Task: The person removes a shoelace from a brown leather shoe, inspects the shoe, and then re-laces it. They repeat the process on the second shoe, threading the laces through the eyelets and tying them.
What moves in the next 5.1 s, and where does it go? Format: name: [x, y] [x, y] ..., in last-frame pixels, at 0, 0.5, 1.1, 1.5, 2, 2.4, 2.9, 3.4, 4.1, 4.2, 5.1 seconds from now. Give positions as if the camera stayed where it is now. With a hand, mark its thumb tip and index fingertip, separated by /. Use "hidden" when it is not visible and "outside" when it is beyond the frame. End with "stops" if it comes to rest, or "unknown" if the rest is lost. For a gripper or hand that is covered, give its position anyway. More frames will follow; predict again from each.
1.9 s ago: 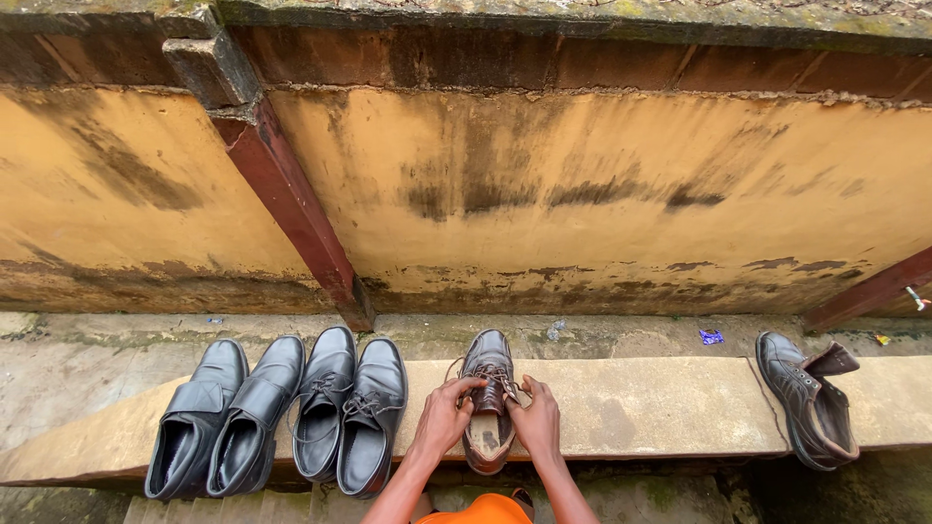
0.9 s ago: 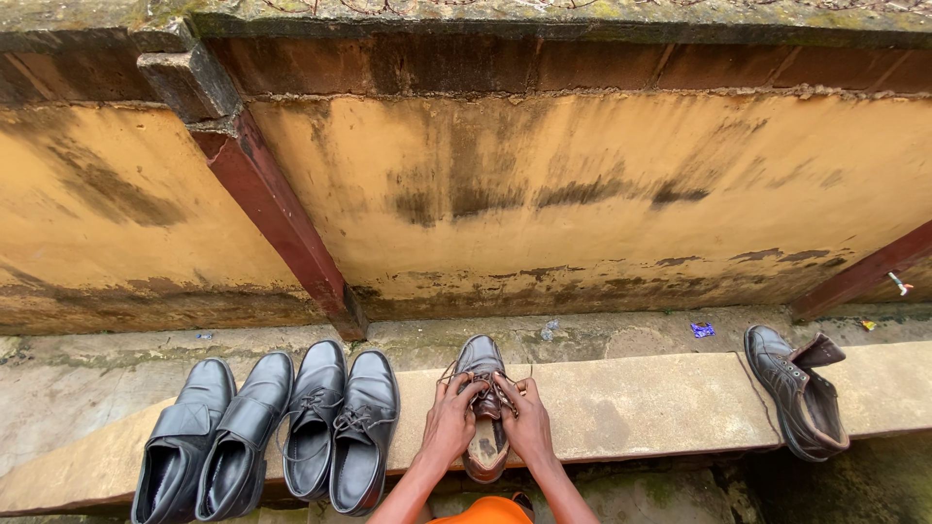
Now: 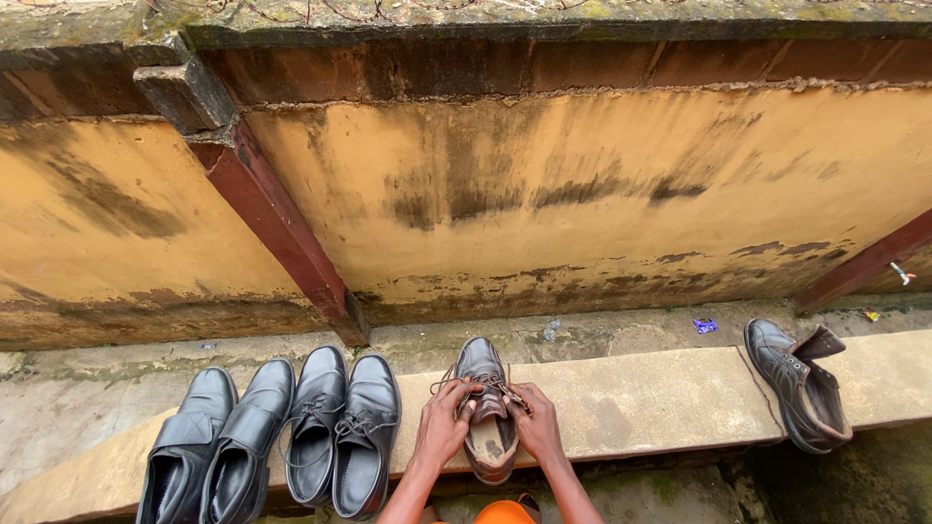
left hand: [470, 405]/[477, 386] [467, 405]/[474, 386] [468, 405]/[479, 384] [478, 407]/[480, 395] [479, 399]/[479, 388] [473, 397]/[472, 383] [471, 404]/[460, 394] [475, 408]/[459, 403] [478, 406]/[470, 389] [480, 404]/[484, 386] [482, 394]/[478, 387]

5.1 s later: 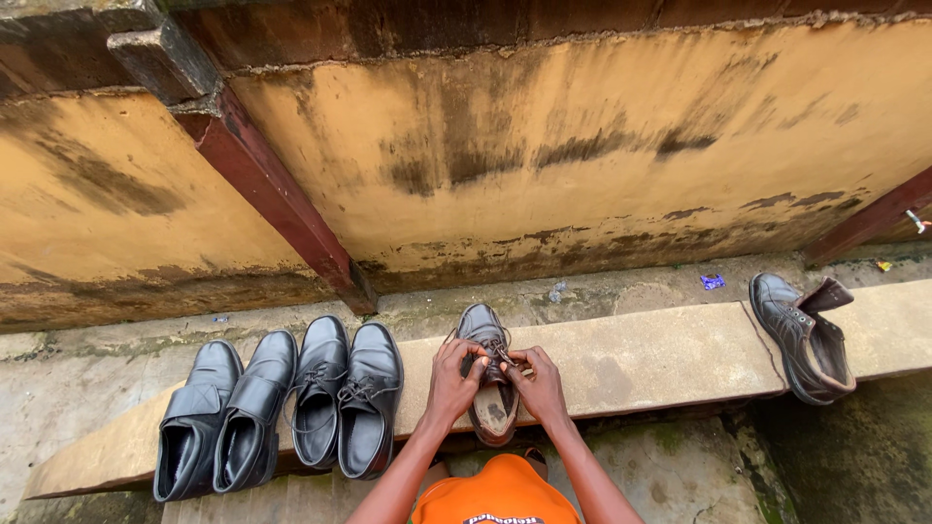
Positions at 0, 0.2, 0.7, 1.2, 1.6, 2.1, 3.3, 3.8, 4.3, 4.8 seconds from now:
left hand: [484, 361]/[480, 355] [477, 364]/[474, 360] [467, 370]/[465, 366] [485, 387]/[484, 364] [487, 380]/[487, 361] [478, 367]/[478, 357] [491, 356]/[478, 368] [487, 362]/[478, 368] [483, 373]/[476, 374] [474, 374]/[469, 373]
right hand: [505, 366]/[511, 356] [505, 368]/[510, 357] [494, 367]/[489, 357] [490, 373]/[490, 368] [490, 375]/[490, 370] [490, 375]/[492, 357] [489, 378]/[487, 368] [486, 384]/[491, 367] [499, 382]/[509, 362] [502, 381]/[509, 365]

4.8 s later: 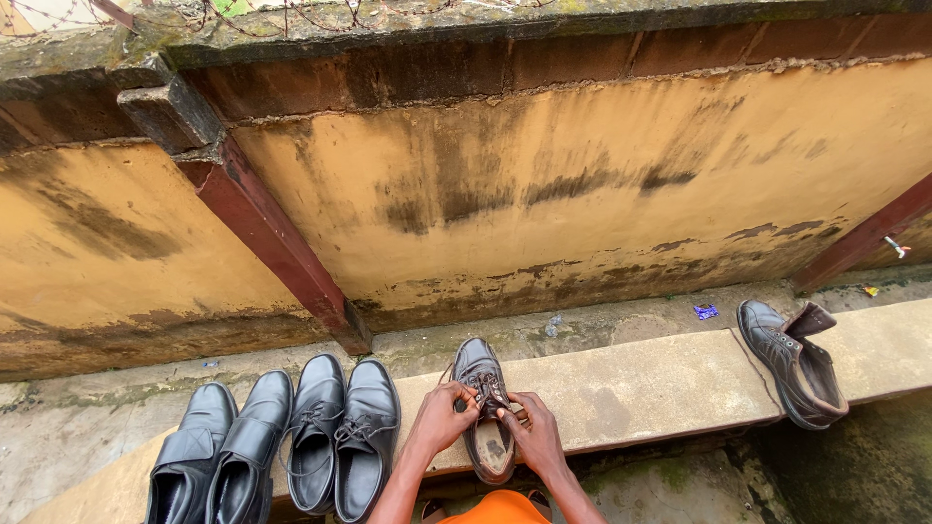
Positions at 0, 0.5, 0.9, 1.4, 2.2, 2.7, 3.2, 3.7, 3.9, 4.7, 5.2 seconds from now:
brown shoelace: [482, 389] [481, 390] [477, 389] [458, 390] [444, 386] [441, 386] [443, 395] [457, 391] [469, 387] [469, 387] [478, 388]
left hand: [472, 407]/[467, 406] [471, 420]/[467, 420] [464, 414]/[465, 415] [410, 383]/[416, 388] [335, 375]/[333, 359] [300, 382]/[284, 372] [306, 391]/[302, 385] [431, 399]/[435, 387] [463, 414]/[450, 392] [474, 423]/[447, 398] [460, 427]/[447, 399]

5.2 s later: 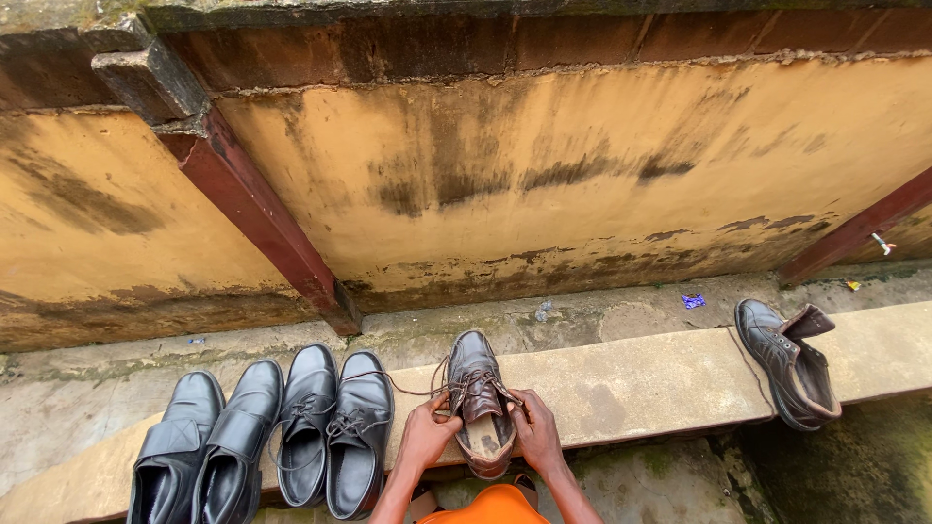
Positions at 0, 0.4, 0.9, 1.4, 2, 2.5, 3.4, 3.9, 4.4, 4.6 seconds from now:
brown shoelace: [475, 381] [475, 383] [471, 394] [466, 392] [471, 386] [481, 384] [489, 392] [484, 394] [486, 393] [492, 394]
left hand: [456, 421]/[443, 392] [458, 425]/[444, 396] [468, 433]/[445, 405] [472, 430]/[449, 403] [471, 424]/[447, 401] [474, 423]/[446, 397] [488, 405]/[489, 398] [500, 411]/[499, 394] [486, 413]/[487, 403] [487, 405]/[490, 395]
right hand: [511, 405]/[510, 393] [510, 406]/[507, 394] [499, 406]/[500, 386] [481, 414]/[480, 394] [489, 425]/[497, 421] [519, 391]/[514, 387] [520, 399]/[515, 391] [492, 410]/[494, 403] [505, 401]/[502, 394] [512, 400]/[510, 387]

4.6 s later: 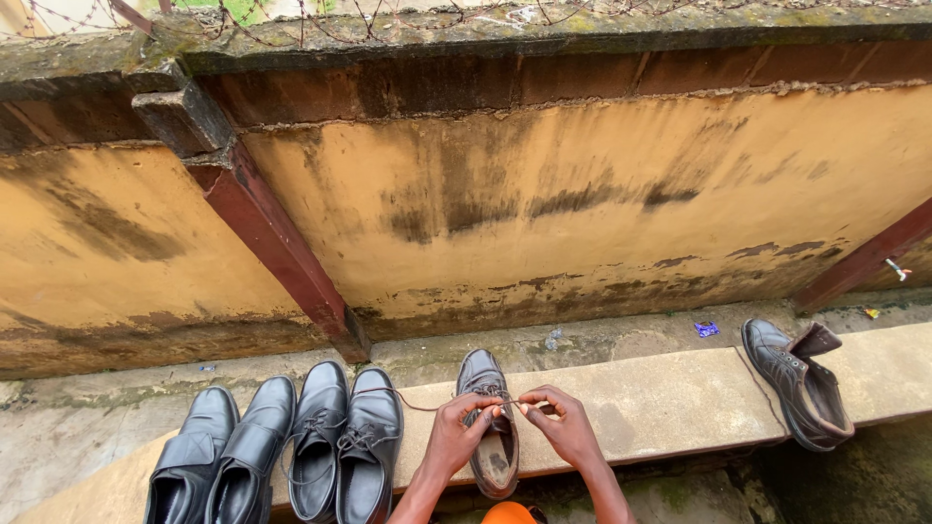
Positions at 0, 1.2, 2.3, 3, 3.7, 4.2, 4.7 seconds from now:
brown shoelace: [501, 402] [512, 402] [491, 402] [517, 399] [554, 386] [597, 390] [632, 398]
left hand: [496, 412]/[499, 402] [501, 414]/[502, 410] [480, 433]/[462, 406] [505, 437]/[504, 402] [507, 432]/[510, 415] [491, 427]/[489, 399] [492, 429]/[489, 401]
right hand: [521, 407]/[518, 396] [537, 391]/[528, 384] [508, 415]/[501, 413] [545, 395]/[534, 388] [648, 379]/[645, 356] [765, 373]/[768, 361] [858, 402]/[881, 382]

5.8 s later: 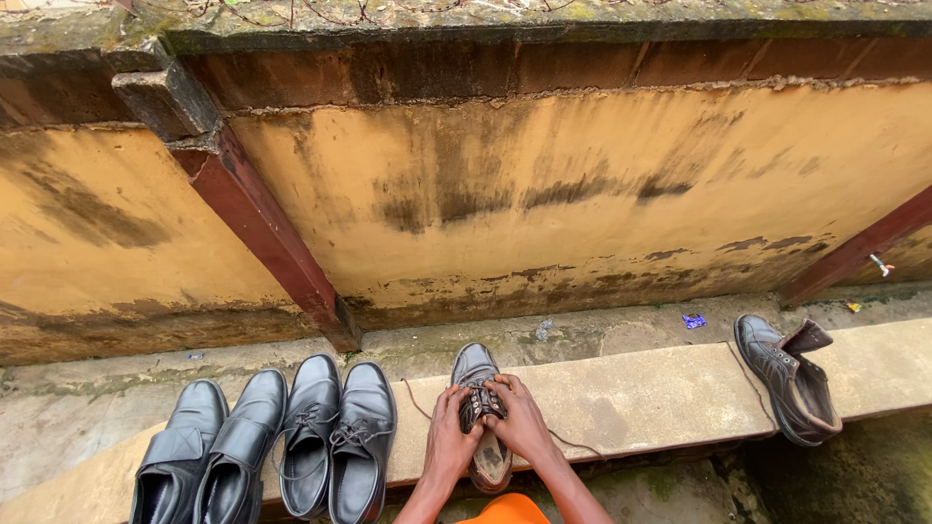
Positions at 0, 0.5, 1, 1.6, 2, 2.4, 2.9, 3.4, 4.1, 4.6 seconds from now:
left hand: [480, 425]/[463, 389] [461, 427]/[441, 381] [466, 427]/[455, 391] [477, 421]/[464, 394] [472, 416]/[461, 388] [473, 420]/[461, 389] [473, 416]/[459, 409] [474, 414]/[459, 397] [466, 410]/[462, 390] [490, 417]/[490, 391]
right hand: [489, 420]/[489, 381] [511, 410]/[509, 379] [511, 414]/[504, 382] [498, 414]/[495, 398] [502, 415]/[497, 398] [492, 407]/[493, 391] [500, 399]/[502, 386] [493, 408]/[493, 393] [501, 405]/[499, 377] [505, 418]/[506, 386]

